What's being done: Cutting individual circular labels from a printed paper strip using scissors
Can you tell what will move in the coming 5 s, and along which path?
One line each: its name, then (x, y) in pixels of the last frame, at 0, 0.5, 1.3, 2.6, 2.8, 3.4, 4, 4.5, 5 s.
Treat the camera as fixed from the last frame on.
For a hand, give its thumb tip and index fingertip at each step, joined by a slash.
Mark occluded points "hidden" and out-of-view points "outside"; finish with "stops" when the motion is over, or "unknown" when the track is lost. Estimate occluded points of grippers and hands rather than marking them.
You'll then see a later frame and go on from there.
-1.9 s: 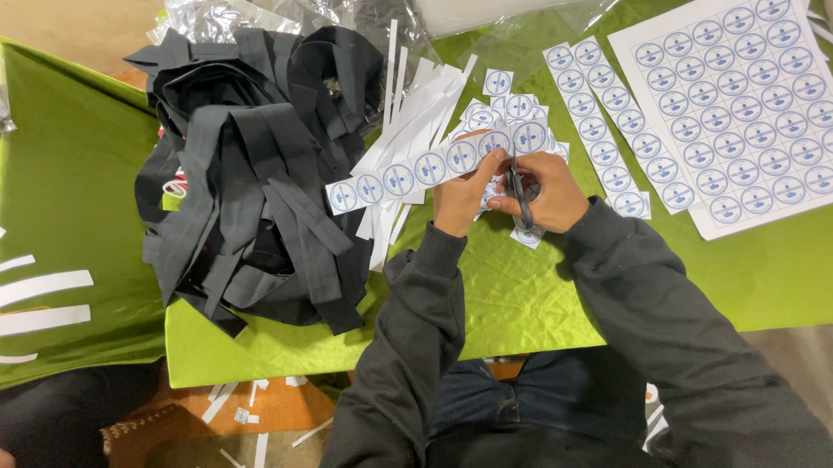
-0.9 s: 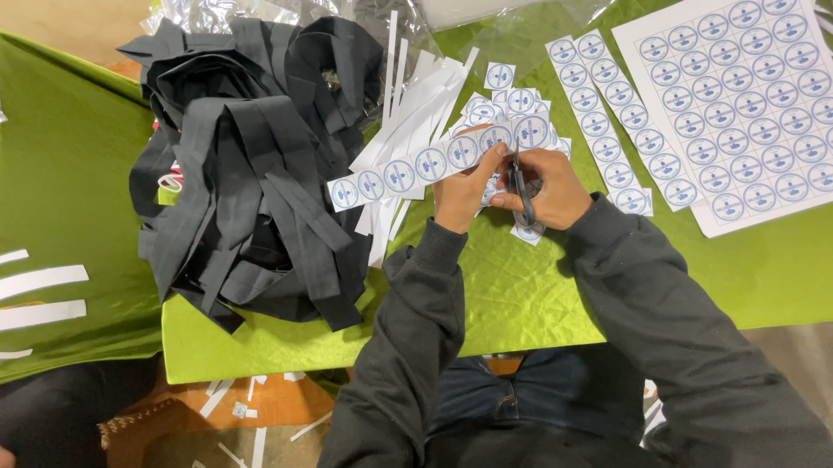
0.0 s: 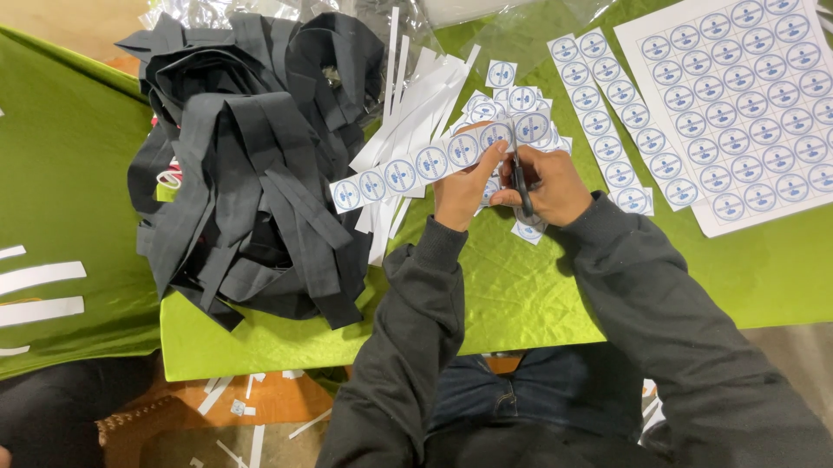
scissors with dark handles: (518, 173) (518, 171) (552, 142) (522, 170) (515, 181) (519, 181) (519, 180) (517, 177) (515, 174)
left hand: (501, 151)/(480, 135) (501, 148)/(483, 136) (500, 146)/(483, 133) (461, 129)/(470, 130) (481, 148)/(486, 150) (494, 143)/(494, 147) (495, 147)/(495, 149) (494, 148)/(486, 143) (493, 149)/(494, 145)
right hand: (491, 199)/(507, 176) (490, 200)/(507, 178) (513, 159)/(526, 147) (492, 196)/(497, 167) (489, 205)/(494, 168) (490, 202)/(499, 164) (491, 201)/(500, 165) (487, 200)/(499, 170) (489, 200)/(507, 177)

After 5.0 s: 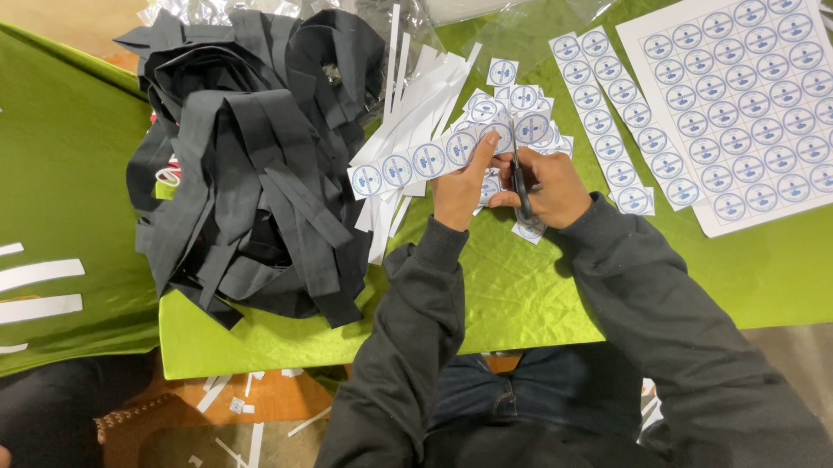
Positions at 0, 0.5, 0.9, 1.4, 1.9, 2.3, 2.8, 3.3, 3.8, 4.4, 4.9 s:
scissors with dark handles: (517, 173) (521, 170) (552, 139) (582, 123) (521, 173) (518, 179) (518, 179) (519, 179) (519, 179) (517, 174) (518, 172)
paper strip of round blue labels: (446, 155) (432, 161) (439, 158) (451, 151) (443, 150) (461, 152) stops
left hand: (494, 148)/(495, 144) (490, 154)/(495, 156) (498, 145)/(495, 139) (481, 139)/(486, 139) (473, 127)/(490, 139) (498, 141)/(488, 137) (502, 144)/(488, 135) (508, 143)/(496, 137) (505, 144)/(490, 129) (498, 162)/(491, 160) (495, 164)/(488, 162)
right hand: (490, 199)/(508, 175) (491, 195)/(512, 174) (520, 153)/(529, 148) (543, 132)/(559, 128) (492, 193)/(499, 170) (491, 200)/(499, 174) (491, 198)/(500, 170) (493, 198)/(502, 174) (492, 199)/(503, 176) (490, 197)/(508, 180) (490, 196)/(511, 182)

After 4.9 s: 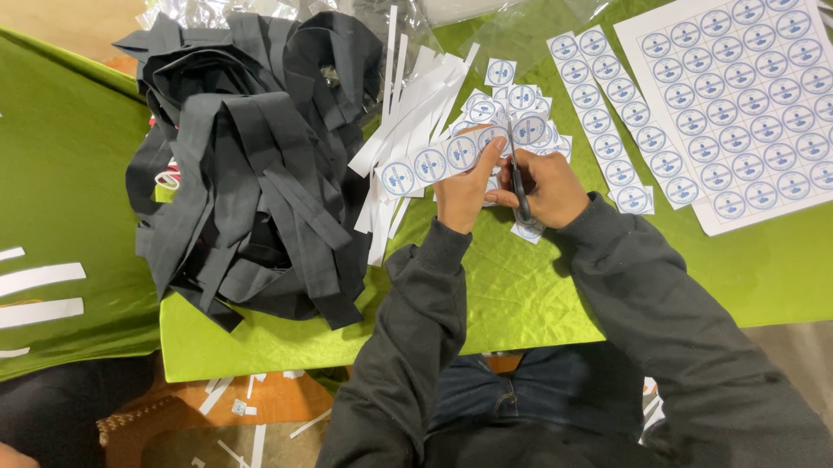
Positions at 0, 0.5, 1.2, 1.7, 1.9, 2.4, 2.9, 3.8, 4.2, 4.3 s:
scissors with dark handles: (515, 172) (516, 171) (574, 124) (521, 172) (516, 176) (520, 175) stops
paper strip of round blue labels: (462, 152) (447, 159) (472, 143) (454, 138) (468, 141) (480, 140) stops
left hand: (493, 164)/(486, 161) (497, 153)/(487, 145) (500, 146)/(486, 131) (472, 133)/(479, 137) (489, 139)/(493, 144) (498, 139)/(499, 155) (505, 132)/(505, 150) (505, 148)/(502, 150) (499, 160)/(495, 154) (500, 160)/(496, 155)
right hand: (488, 196)/(508, 182) (488, 195)/(509, 182) (533, 138)/(549, 127) (492, 191)/(497, 164) (489, 195)/(497, 167) (492, 193)/(498, 163) (495, 195)/(503, 163) (497, 193)/(507, 169) stops

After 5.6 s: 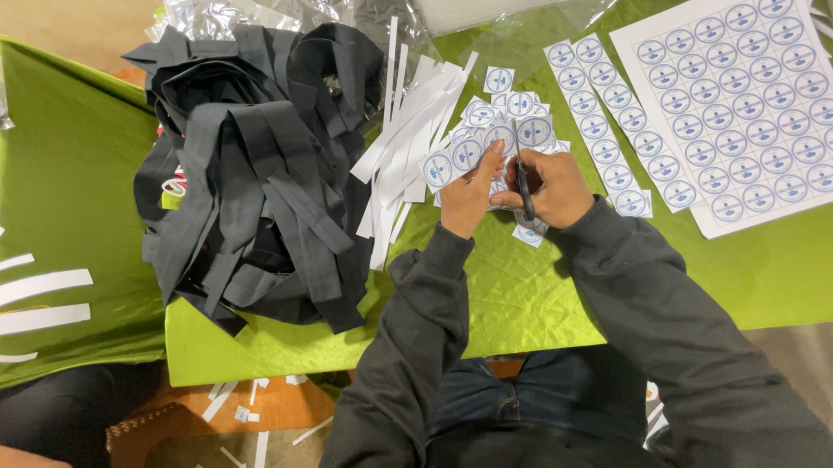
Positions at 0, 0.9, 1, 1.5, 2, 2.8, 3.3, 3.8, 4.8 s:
scissors with dark handles: (521, 172) (580, 127) (567, 133) (576, 132) (517, 181) stops
paper strip of round blue labels: (479, 151) (456, 153) (462, 155) (492, 140) (490, 138) (496, 143) (497, 144) (498, 144) (485, 149)
left hand: (503, 149)/(500, 151) (481, 150)/(490, 159) (495, 148)/(500, 181) (484, 138)/(491, 144) (487, 143)/(490, 147) (500, 150)/(496, 143) stops
right hand: (494, 199)/(516, 184) (541, 134)/(555, 127) (526, 147)/(540, 136) (537, 145)/(551, 139) (486, 201)/(495, 173) (492, 197)/(499, 169) (492, 200)/(500, 172) (491, 199)/(502, 173) (492, 202)/(510, 186)

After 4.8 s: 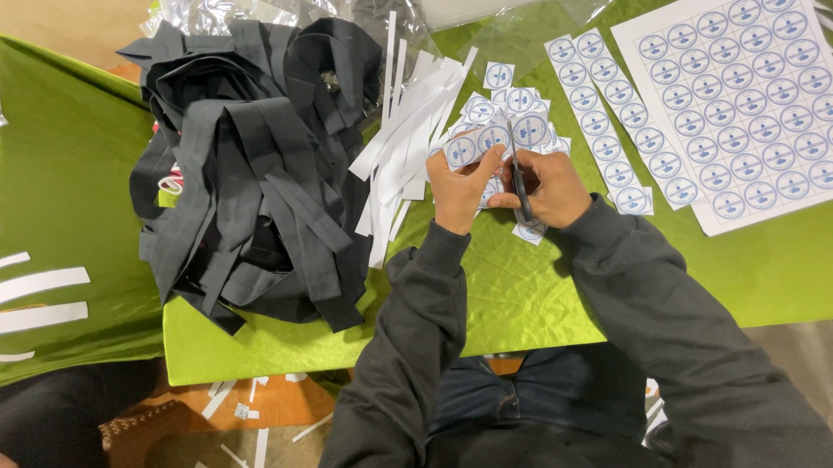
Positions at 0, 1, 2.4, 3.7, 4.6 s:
scissors with dark handles: (517, 173) (563, 133) (518, 174) stops
paper strip of round blue labels: (484, 146) (499, 147) (514, 133) (504, 134) (495, 138)
left hand: (501, 148)/(492, 138) (511, 160)/(505, 161) (494, 145)/(494, 161) (496, 141)/(491, 168) (497, 143)/(493, 168)
right hand: (492, 199)/(510, 183) (524, 147)/(541, 141) (492, 195)/(500, 165) (492, 200)/(509, 183) (493, 200)/(511, 183)

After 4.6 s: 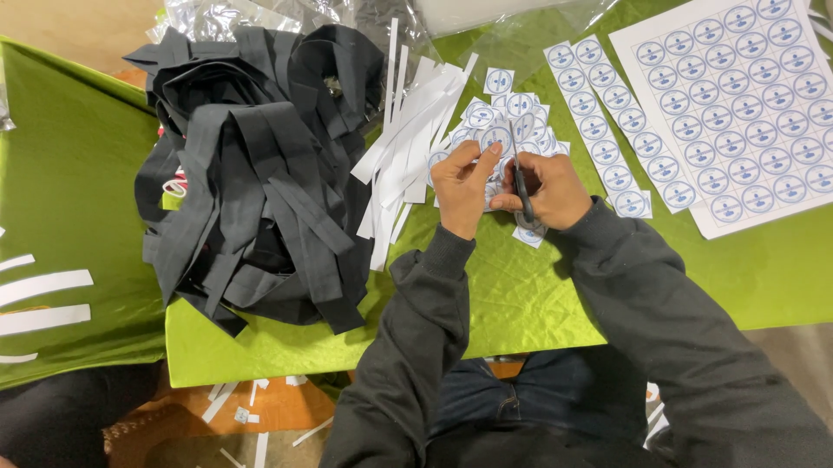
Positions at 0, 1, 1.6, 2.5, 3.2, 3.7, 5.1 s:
scissors with dark handles: (519, 175) (591, 120) (611, 109) (595, 141) (560, 177) (594, 121) (532, 171)
paper strip of round blue labels: (594, 127) (587, 123) (587, 125) (572, 98) (496, 161) (482, 150) (417, 167)
paper strip of round blue labels: (631, 121) (631, 121) (628, 120) (600, 118) (594, 124) stops
left hand: (496, 147)/(493, 171) (498, 158)/(477, 129) (496, 149)/(489, 143) (538, 173)/(529, 157) (474, 143)/(484, 116) (435, 141)/(443, 117) (474, 143)/(457, 123)
right hand: (492, 203)/(511, 187) (581, 136)/(597, 115) (596, 120)/(621, 100) (591, 110)/(595, 125) (524, 158)/(547, 154) (545, 138)/(567, 118) (504, 192)/(499, 162)

